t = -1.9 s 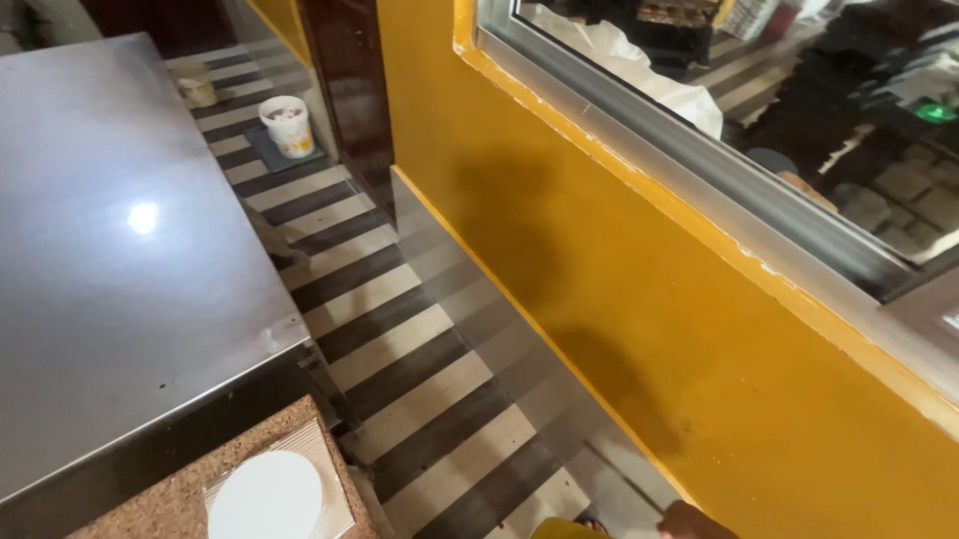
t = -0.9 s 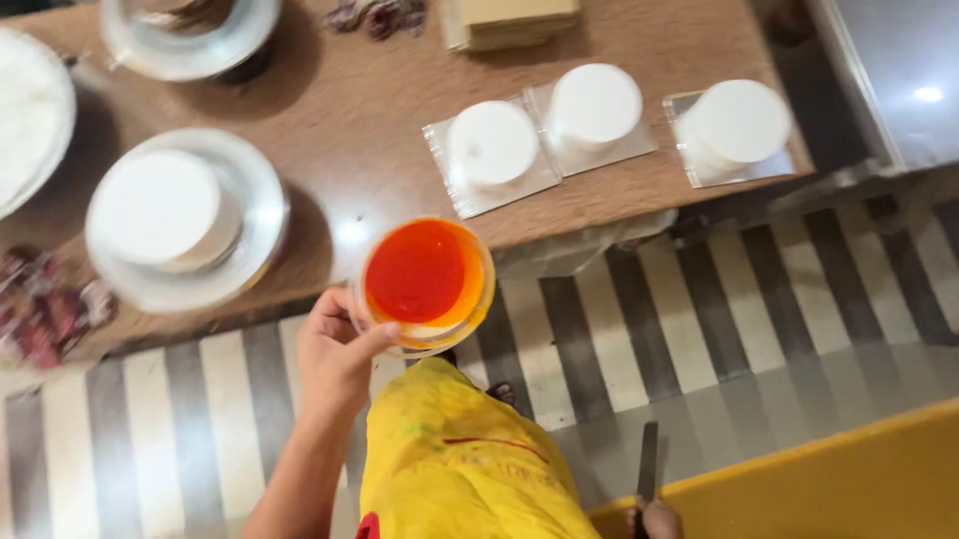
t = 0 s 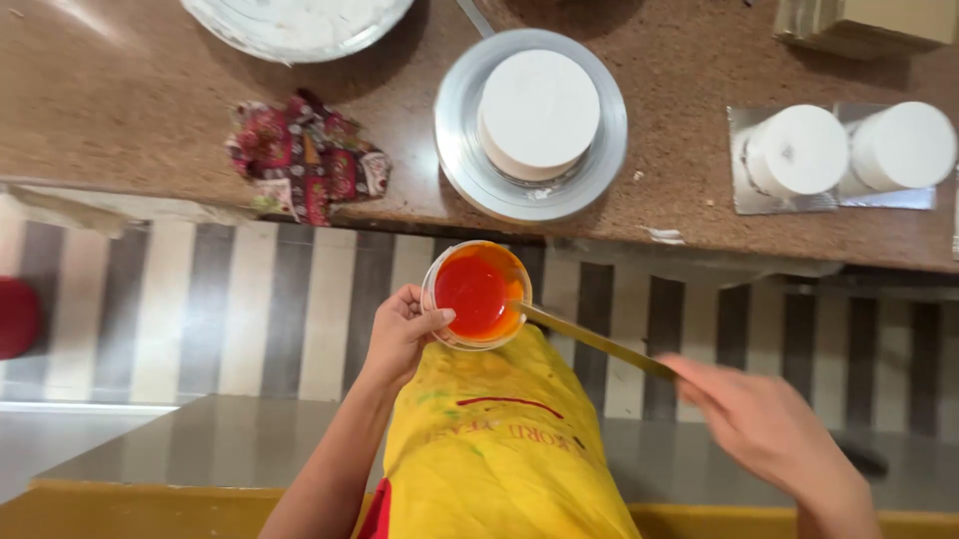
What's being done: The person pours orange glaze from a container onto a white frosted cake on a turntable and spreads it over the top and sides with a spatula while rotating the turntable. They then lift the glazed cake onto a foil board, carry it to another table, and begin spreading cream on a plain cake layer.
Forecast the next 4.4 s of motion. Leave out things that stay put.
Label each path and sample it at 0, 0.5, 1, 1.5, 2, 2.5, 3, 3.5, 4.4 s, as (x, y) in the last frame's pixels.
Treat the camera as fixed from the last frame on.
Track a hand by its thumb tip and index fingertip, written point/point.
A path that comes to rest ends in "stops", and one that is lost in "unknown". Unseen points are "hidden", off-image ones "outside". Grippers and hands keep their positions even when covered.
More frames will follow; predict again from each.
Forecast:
clear plastic tub of orange glaze: (477, 295) (493, 278) (477, 271) (412, 235) (395, 195) (401, 193) (405, 80) (490, 13) (510, 18)
long metal spatula with black handle: (659, 368) (618, 264) (622, 245) (527, 255) (560, 289) (524, 274) (607, 273) (648, 277) (624, 262)
left hand: (448, 309)/(433, 300) (471, 299)/(450, 292) (450, 294)/(430, 290) (388, 252)/(366, 245) (365, 211)/(351, 208) (371, 218)/(355, 214) (370, 111)/(347, 103) (480, 67)/(457, 46) (499, 83)/(477, 60)
right hand: (692, 384)/(671, 347) (572, 288)/(552, 274) (563, 263)/(559, 258) (526, 268)/(487, 240) (565, 330)/(536, 270) (542, 276)/(522, 276) (629, 292)/(611, 269) (664, 293)/(644, 271) (636, 273)/(623, 254)

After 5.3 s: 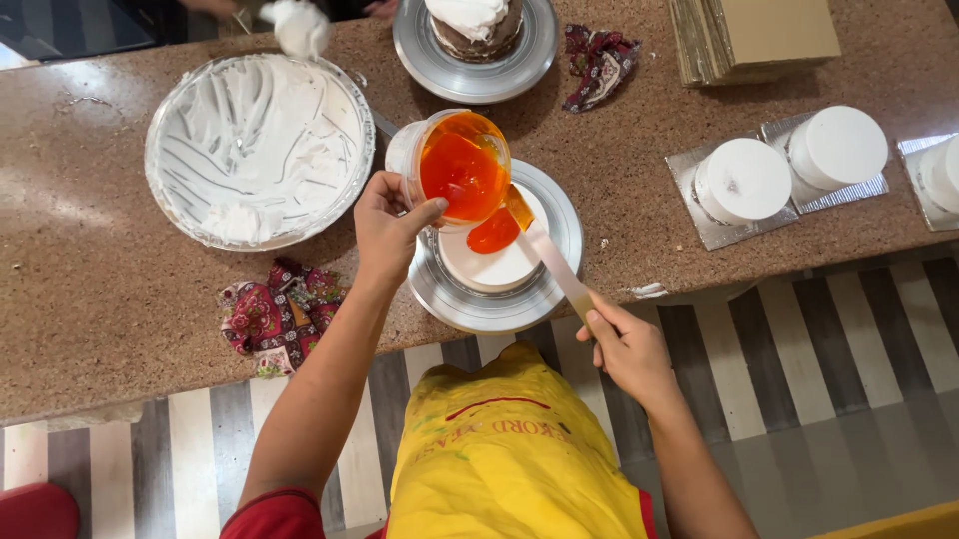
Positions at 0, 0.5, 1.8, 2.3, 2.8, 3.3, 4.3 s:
clear plastic tub of orange glaze: (451, 166) (446, 164) (460, 169) (458, 168) (445, 171) (437, 170) (523, 151)
long metal spatula with black handle: (574, 292) (589, 302) (584, 300) (578, 297) (570, 305) (573, 291) (635, 301)
left hand: (440, 200)/(417, 192) (450, 207)/(426, 198) (463, 220)/(441, 209) (463, 221)/(439, 210) (455, 210)/(429, 207) (422, 195)/(400, 197) (506, 179)/(486, 180)
right hand: (592, 317)/(585, 288) (603, 328)/(598, 299) (597, 320)/(595, 297) (591, 316)/(588, 290) (583, 324)/(578, 297) (591, 322)/(581, 293) (634, 356)/(638, 320)

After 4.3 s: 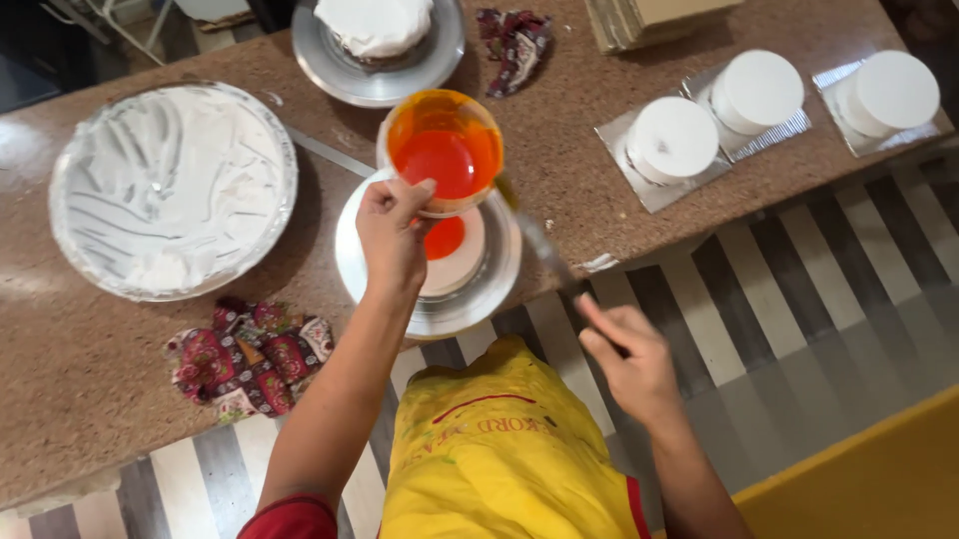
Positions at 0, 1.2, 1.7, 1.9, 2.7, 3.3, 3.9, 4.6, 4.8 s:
clear plastic tub of orange glaze: (441, 151) (592, 180) stops
long metal spatula with black handle: (569, 284) (607, 306) (525, 292) (536, 286) (501, 295) stops
round silver cake turntable: (441, 316) (475, 318) (436, 320) (428, 315) stops
left hand: (422, 184)/(403, 187) (437, 360)/(423, 326) (394, 345)/(377, 308) (384, 339)/(370, 303) (400, 345)/(391, 318) (390, 340)/(398, 327) (390, 339)/(403, 330) (395, 343)/(407, 339) (380, 337)/(390, 328)
right hand: (576, 339)/(575, 304) (628, 344)/(623, 311) (539, 328)/(537, 297) (550, 329)/(551, 299) (515, 321)/(511, 291) (505, 322)/(500, 293) stops

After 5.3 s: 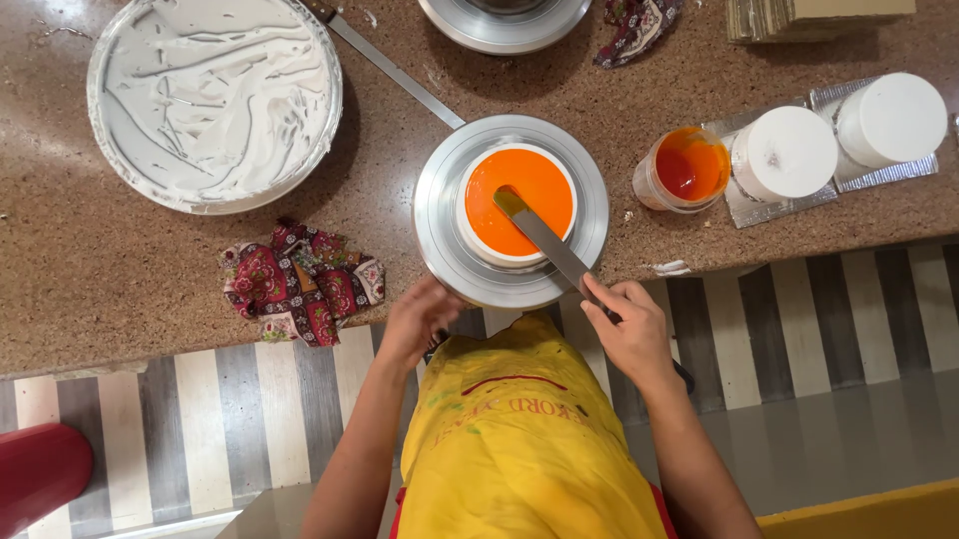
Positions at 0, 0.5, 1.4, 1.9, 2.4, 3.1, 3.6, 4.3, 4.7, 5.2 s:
left hand: (451, 300)/(460, 288) (455, 297)/(465, 289) (454, 297)/(461, 287) (457, 298)/(464, 288) (465, 305)/(475, 299) (464, 306)/(473, 299) (449, 290)/(456, 277) (461, 302)/(471, 292) (468, 309)/(476, 302) (454, 290)/(462, 280)

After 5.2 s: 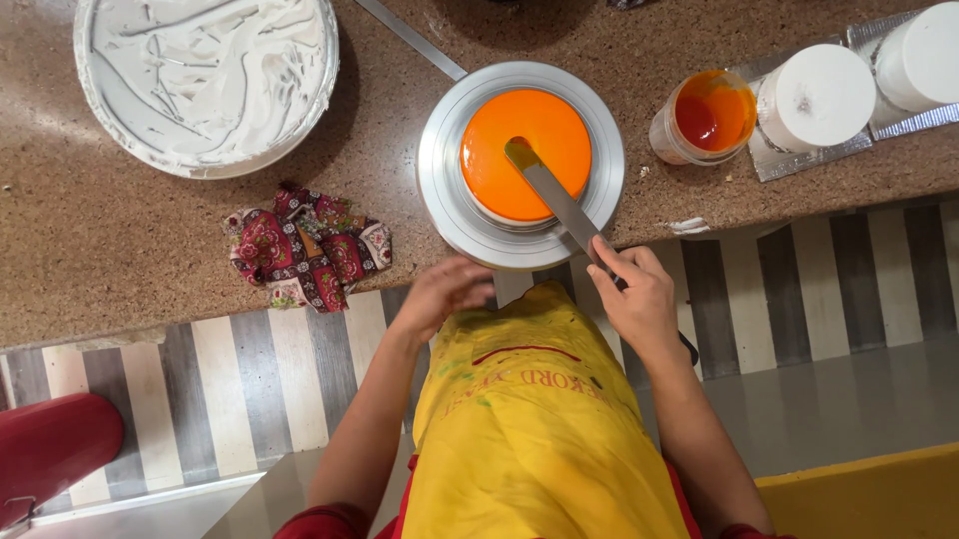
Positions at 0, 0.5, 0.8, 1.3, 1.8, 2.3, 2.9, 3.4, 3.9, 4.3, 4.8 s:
left hand: (457, 260)/(465, 249) (464, 265)/(473, 253) (468, 270)/(478, 258) (458, 258)/(466, 246) (463, 265)/(469, 252) (464, 268)/(475, 257) (455, 258)/(460, 245) (462, 266)/(471, 254) (459, 262)/(470, 255) (468, 270)/(479, 265) (454, 256)/(461, 246)

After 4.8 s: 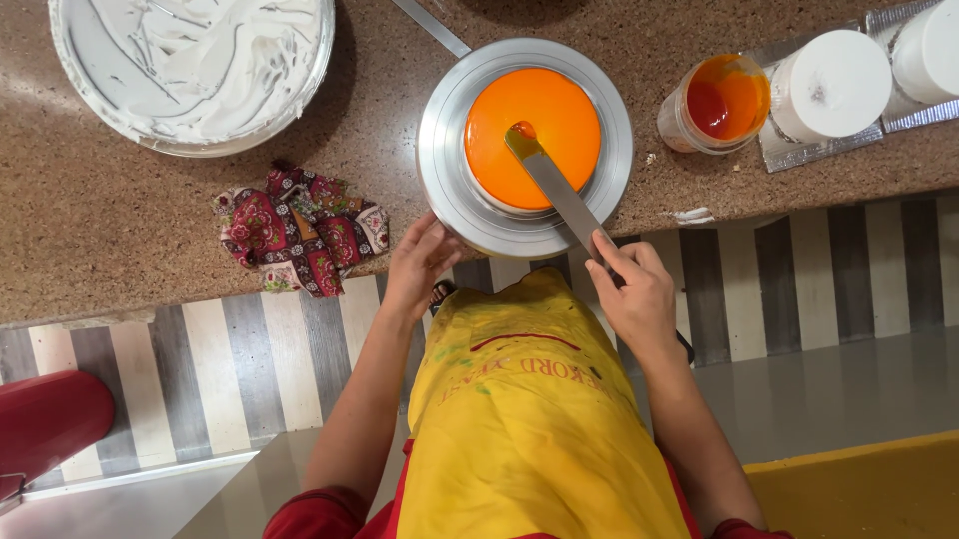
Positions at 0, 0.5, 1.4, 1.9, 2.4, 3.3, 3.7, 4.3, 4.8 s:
long metal spatula with black handle: (589, 234) (588, 234) (721, 188) (726, 194) (745, 223) (620, 253) (610, 247) stops
left hand: (451, 240)/(458, 230) (465, 257)/(477, 248) (460, 255)/(457, 233) (449, 246)/(449, 225) (443, 245)/(442, 218) (440, 243)/(439, 215) (449, 253)/(451, 228) (445, 249)/(448, 230) (460, 254)/(470, 242)
right hand: (590, 266)/(597, 233) (588, 265)/(595, 231) (711, 222)/(701, 195) (716, 228)/(735, 202) (755, 233)/(748, 220) (620, 286)/(630, 253) (611, 280)/(618, 248) stops

